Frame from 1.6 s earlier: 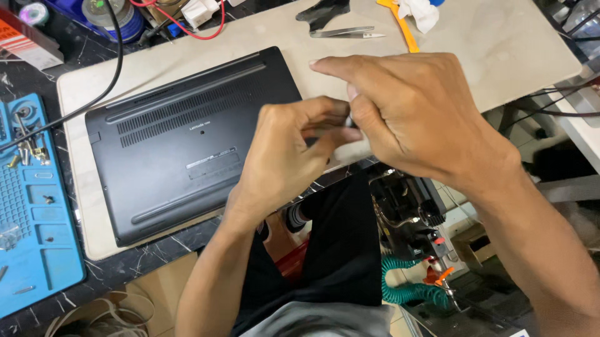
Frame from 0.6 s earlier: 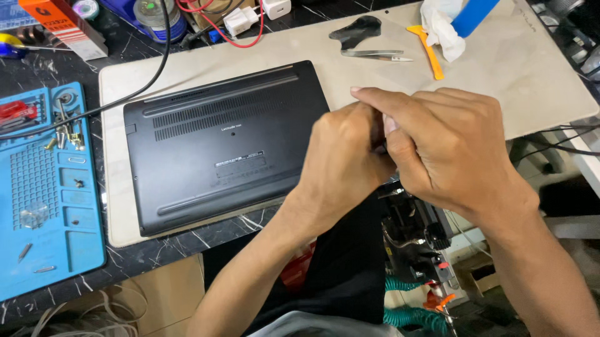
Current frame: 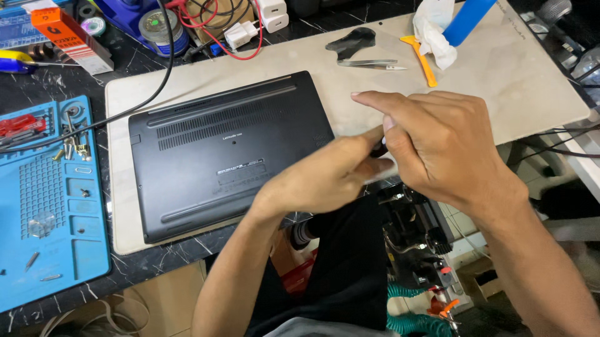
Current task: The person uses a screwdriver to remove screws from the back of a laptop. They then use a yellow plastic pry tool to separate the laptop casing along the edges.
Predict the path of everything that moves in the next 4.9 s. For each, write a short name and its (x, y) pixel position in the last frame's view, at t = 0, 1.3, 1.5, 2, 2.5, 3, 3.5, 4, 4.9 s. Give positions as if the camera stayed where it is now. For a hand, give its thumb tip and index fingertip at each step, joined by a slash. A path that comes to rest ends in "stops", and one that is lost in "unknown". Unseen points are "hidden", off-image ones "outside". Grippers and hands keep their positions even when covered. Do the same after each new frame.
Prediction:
black and white precision screwdriver with yellow tip: (380, 148) (416, 125) (407, 123) (349, 123) (216, 166) (198, 176) (196, 169) (295, 166) (312, 166)
small silver screwdriver bit: hidden (342, 151) (331, 150) (184, 186) (16, 265) (27, 264) stops
small silver screwdriver bit: (51, 277) (51, 277) (51, 277) (51, 277) (51, 277) (54, 273) (58, 268) (204, 203) (247, 200)
left hand: (391, 167)/(400, 150) (337, 167)/(335, 165) (321, 166)/(317, 149) (159, 201)/(154, 196) outside (30, 284)/(30, 287) (14, 286)/(32, 272) (177, 212)/(176, 208) (206, 199)/(197, 196)
right hand: (393, 118)/(360, 97) (412, 114)/(434, 110) (407, 108)/(429, 110) (356, 109)/(367, 135) (214, 155)/(223, 139) (196, 169)/(204, 153) (189, 163)/(210, 146) (301, 156)/(321, 143) (319, 156)/(339, 145)

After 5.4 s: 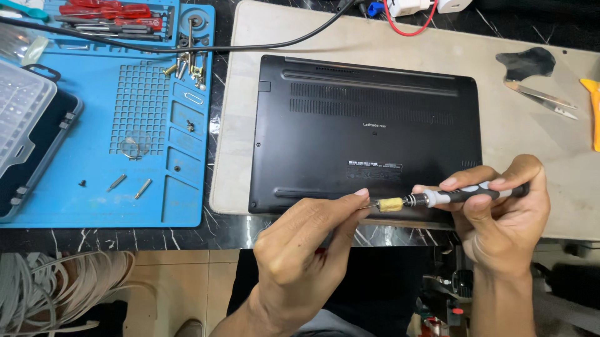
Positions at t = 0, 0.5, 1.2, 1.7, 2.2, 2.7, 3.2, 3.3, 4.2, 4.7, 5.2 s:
black and white precision screwdriver with yellow tip: (454, 196) (434, 187) (297, 103) (269, 105) (247, 102) (255, 101) (254, 109) (258, 99) (263, 94) (250, 107) (249, 112)
small silver screwdriver bit: (372, 205) (355, 208) (241, 146) (237, 147) hidden hidden hidden hidden hidden hidden hidden
left hand: (363, 206)/(363, 197) (350, 216)/(339, 192) (289, 183)/(213, 119) (286, 181)/(218, 121) (284, 180)/(212, 120) (259, 102)/(260, 104) (265, 104)/(255, 118) (265, 95)/(258, 87) (283, 102)/(252, 129) (277, 100)/(222, 119) (257, 88)/(262, 104)
right hand: (479, 198)/(499, 186) (458, 179)/(475, 169) (286, 96)/(317, 78) (238, 121)/(263, 97) (237, 90)/(222, 80) (216, 48)/(245, 58) (226, 40)/(255, 50) (225, 47)/(247, 61) (242, 39)/(231, 14) (224, 50)/(213, 21) (208, 60)/(199, 30)

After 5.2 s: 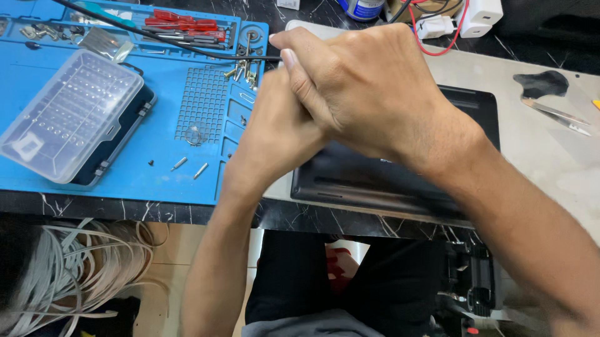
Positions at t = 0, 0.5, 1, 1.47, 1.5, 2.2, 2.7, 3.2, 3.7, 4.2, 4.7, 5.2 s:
black and white precision screwdriver with yellow tip: (314, 105) (312, 109) (313, 110) hidden hidden hidden (326, 97) (440, 91) outside outside outside outside
small silver screwdriver bit: hidden hidden hidden hidden hidden hidden hidden (361, 124) (526, 149) (541, 171) (555, 172) hidden
left hand: (322, 87)/(319, 102) (332, 107)/(338, 98) (327, 109)/(322, 112) (312, 93)/(281, 106) (316, 91)/(294, 103) (326, 94)/(316, 95) (313, 110)/(300, 96) (281, 141)/(309, 103) (485, 190)/(495, 137) (513, 200)/(508, 147) (516, 202)/(514, 155) (520, 201)/(495, 137)
right hand: (294, 61)/(283, 39) (302, 48)/(297, 32) (304, 48)/(300, 35) (297, 53)/(293, 39) (295, 55)/(291, 39) (304, 52)/(293, 29) (299, 88)/(300, 44) (430, 75)/(450, 64) outside outside outside outside

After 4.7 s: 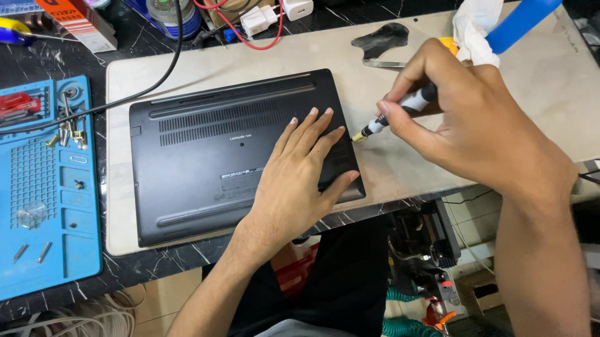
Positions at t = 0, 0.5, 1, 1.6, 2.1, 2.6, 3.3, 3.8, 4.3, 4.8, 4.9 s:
black and white precision screwdriver with yellow tip: (398, 110) (387, 100) (387, 102) (382, 107) (380, 97) (365, 110) (375, 102) (371, 95) (367, 97) (370, 111) (373, 98)
left hand: (356, 173)/(341, 128) (355, 173)/(314, 117) (353, 171)/(315, 116) (353, 170)/(315, 117) (344, 164)/(324, 119) (375, 105)/(359, 106) (385, 111)/(399, 90) (379, 103)/(358, 116) (367, 102)/(357, 94) (361, 116)/(382, 81) (386, 110)/(387, 103)
right hand: (385, 106)/(399, 95) (371, 95)/(390, 84) (370, 104)/(385, 93) (365, 113)/(381, 99) (363, 73)/(357, 60) (370, 76)/(343, 49) (387, 63)/(357, 16) (381, 66)/(348, 21) (382, 69)/(350, 27) (383, 73)/(348, 31) (392, 64)/(359, 25)

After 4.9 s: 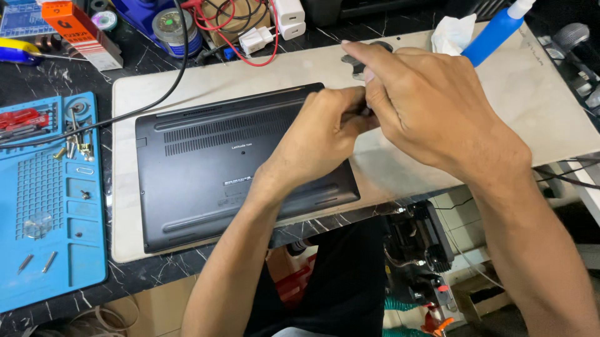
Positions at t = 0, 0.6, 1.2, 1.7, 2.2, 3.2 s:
black and white precision screwdriver with yellow tip: (364, 108) (358, 117) (355, 111) (370, 104) (279, 75) (93, 71)
left hand: (376, 118)/(377, 113) (366, 119)/(368, 96) (364, 106)/(359, 79) (329, 133)/(304, 120) (140, 158)/(116, 121) (163, 169)/(113, 132)
right hand: (379, 78)/(349, 45) (368, 74)/(345, 39) (365, 71)/(340, 39) (356, 106)/(357, 67) (264, 71)/(280, 52) (75, 75)/(67, 52)

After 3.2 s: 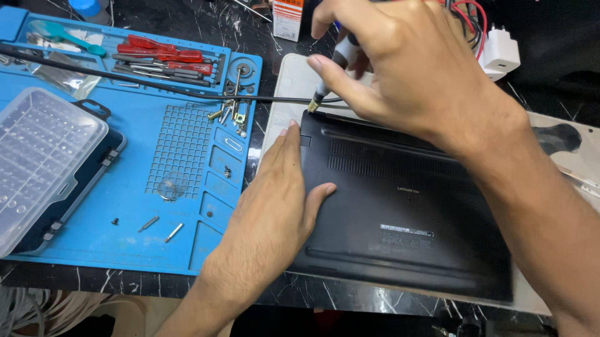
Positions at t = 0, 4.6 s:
black and white precision screwdriver with yellow tip: (337, 64) (324, 72)
left hand: (330, 186)/(295, 125) (334, 68)/(313, 74)
right hand: (314, 58)/(329, 32) (328, 4)/(358, 27)

